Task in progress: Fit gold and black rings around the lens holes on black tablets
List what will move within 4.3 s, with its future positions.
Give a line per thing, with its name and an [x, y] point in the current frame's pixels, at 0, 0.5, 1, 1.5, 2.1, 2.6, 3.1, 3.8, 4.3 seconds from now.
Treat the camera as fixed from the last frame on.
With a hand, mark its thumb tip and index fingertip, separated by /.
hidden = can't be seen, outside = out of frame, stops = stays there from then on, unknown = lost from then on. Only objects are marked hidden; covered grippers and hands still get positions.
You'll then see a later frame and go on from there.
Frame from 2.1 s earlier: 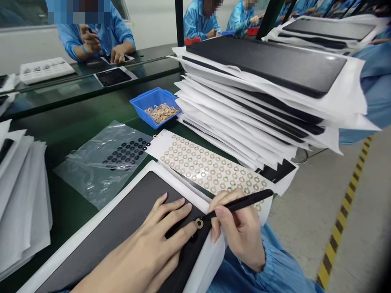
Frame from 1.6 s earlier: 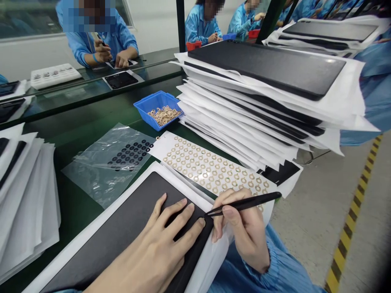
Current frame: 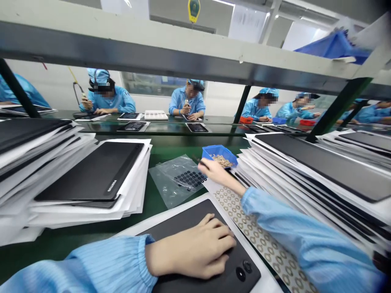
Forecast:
black tweezers: [203, 164] [189, 171] [189, 173] [188, 174] [188, 175] [193, 167] [223, 194] [258, 248] [280, 240]
clear plastic sheet of black rings: [183, 180] [183, 180] [180, 175] [181, 176] [181, 176] [180, 177] [191, 178] stops
left hand: [228, 262]/[236, 257] [179, 179]/[166, 197] [181, 172]/[183, 177] [183, 174]/[185, 175] [184, 175]/[185, 176] [173, 173]/[171, 172] [198, 197]/[194, 194] [218, 243]/[220, 247] [222, 255]/[246, 255]
right hand: [199, 165]/[202, 168] [183, 172]/[185, 174] [183, 173]/[186, 176] [183, 174]/[184, 176] [182, 176]/[186, 181] [184, 175]/[184, 173] [222, 211]/[225, 216] [253, 262]/[256, 270] [260, 238]/[261, 256]

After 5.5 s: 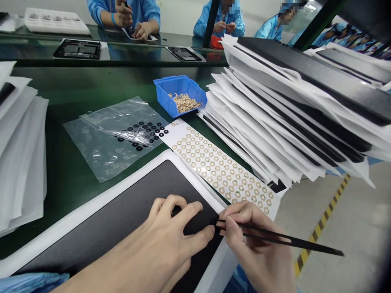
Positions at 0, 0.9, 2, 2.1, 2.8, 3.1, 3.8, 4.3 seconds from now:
black tweezers: [278, 238] [272, 229] [269, 222] [268, 219] [116, 131] [109, 126] [117, 124] [134, 118]
black ring: [214, 221] [214, 221] [216, 224] [216, 225] [214, 230] stops
left hand: [178, 244]/[213, 230] [181, 243]/[212, 235] [180, 240]/[215, 233] [179, 241]/[212, 235] [192, 252]/[199, 242] [193, 250]/[198, 239] [153, 186]/[149, 182] [147, 174]/[139, 172]
right hand: [225, 219]/[228, 232] [223, 216]/[228, 227] [225, 220]/[229, 224] [228, 220]/[231, 228] [97, 149]/[111, 153] [93, 148]/[110, 147] [98, 130]/[107, 137] [106, 121]/[121, 141]

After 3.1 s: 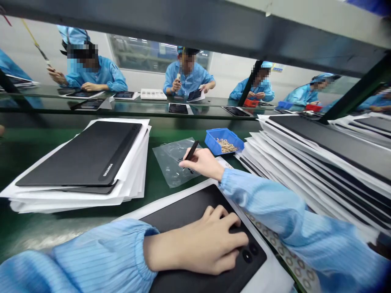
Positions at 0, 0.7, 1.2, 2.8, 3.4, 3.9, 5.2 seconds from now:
black tweezers: [190, 155] [194, 154] [207, 153] hidden [235, 163] [251, 165] [295, 240]
black tablet: [199, 244] [199, 244] [199, 244] hidden [88, 152] stops
left hand: [238, 255]/[241, 250] [206, 199]/[200, 197] [201, 189]/[194, 188] unknown
right hand: [180, 165]/[186, 166] [186, 156]/[185, 160] [195, 153]/[195, 164] unknown

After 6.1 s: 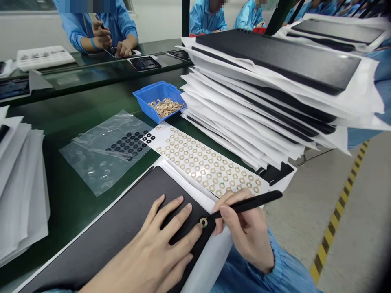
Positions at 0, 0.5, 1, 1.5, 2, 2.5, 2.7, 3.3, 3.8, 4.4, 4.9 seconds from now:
black tweezers: [246, 205] [252, 211] [264, 170] [154, 76] [120, 140] [120, 133] [130, 134] [117, 139] [124, 142] [123, 126] [118, 127]
clear plastic sheet of black rings: [119, 149] [119, 149] [119, 149] [119, 149] [110, 156] [107, 149] [113, 151] [114, 155] [122, 151] [118, 153] [115, 154]
left hand: [181, 247]/[206, 224] [189, 245]/[205, 221] [184, 239]/[192, 215] [90, 169]/[85, 180] [94, 166]/[92, 176] [78, 143]/[94, 147] [100, 145]/[108, 146] [104, 146]/[111, 146] [103, 146]/[109, 146] [90, 153]/[84, 150] [101, 162]/[99, 159]
right hand: [222, 207]/[221, 212] [227, 213]/[226, 213] [221, 177]/[220, 181] [149, 86]/[151, 93] [112, 150]/[125, 153] [112, 146]/[118, 147] [119, 141]/[121, 137] [108, 146]/[112, 149] [117, 150]/[124, 149] [115, 137]/[121, 139] [109, 138]/[120, 142]

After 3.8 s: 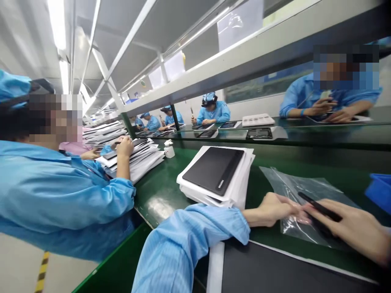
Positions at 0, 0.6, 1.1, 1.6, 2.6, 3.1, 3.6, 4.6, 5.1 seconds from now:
black tweezers: [321, 208] [332, 195] [332, 195] hidden hidden hidden hidden hidden hidden
clear plastic sheet of black rings: [309, 213] [300, 210] [302, 211] [320, 216] stops
left hand: [297, 197]/[297, 199] [279, 194]/[272, 187] [282, 206]/[281, 202] [334, 238]/[334, 242] unknown
right hand: [306, 209]/[312, 213] [313, 198]/[314, 202] [314, 198]/[321, 207] unknown

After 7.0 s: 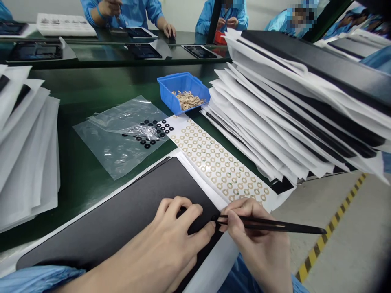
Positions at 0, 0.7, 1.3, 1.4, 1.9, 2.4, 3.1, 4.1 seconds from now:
black tweezers: [271, 225] [269, 224] [266, 220] [268, 216] [267, 216] [253, 160] [164, 114] [276, 138]
black tablet: [131, 230] [131, 230] [131, 230] [131, 230] [131, 230] [131, 230] [131, 230] [150, 240]
left hand: [189, 238]/[214, 226] [190, 237]/[215, 226] [190, 238]/[216, 226] [190, 239]/[217, 225] [190, 237]/[216, 224] [195, 239]/[205, 234] [145, 186]/[146, 172] [126, 180]/[120, 200]
right hand: [226, 210]/[229, 225] [226, 212]/[230, 227] [225, 211]/[232, 225] [229, 210]/[234, 222] [227, 216]/[231, 217] [206, 179]/[214, 184] [153, 136]/[163, 148] [226, 187]/[240, 160]

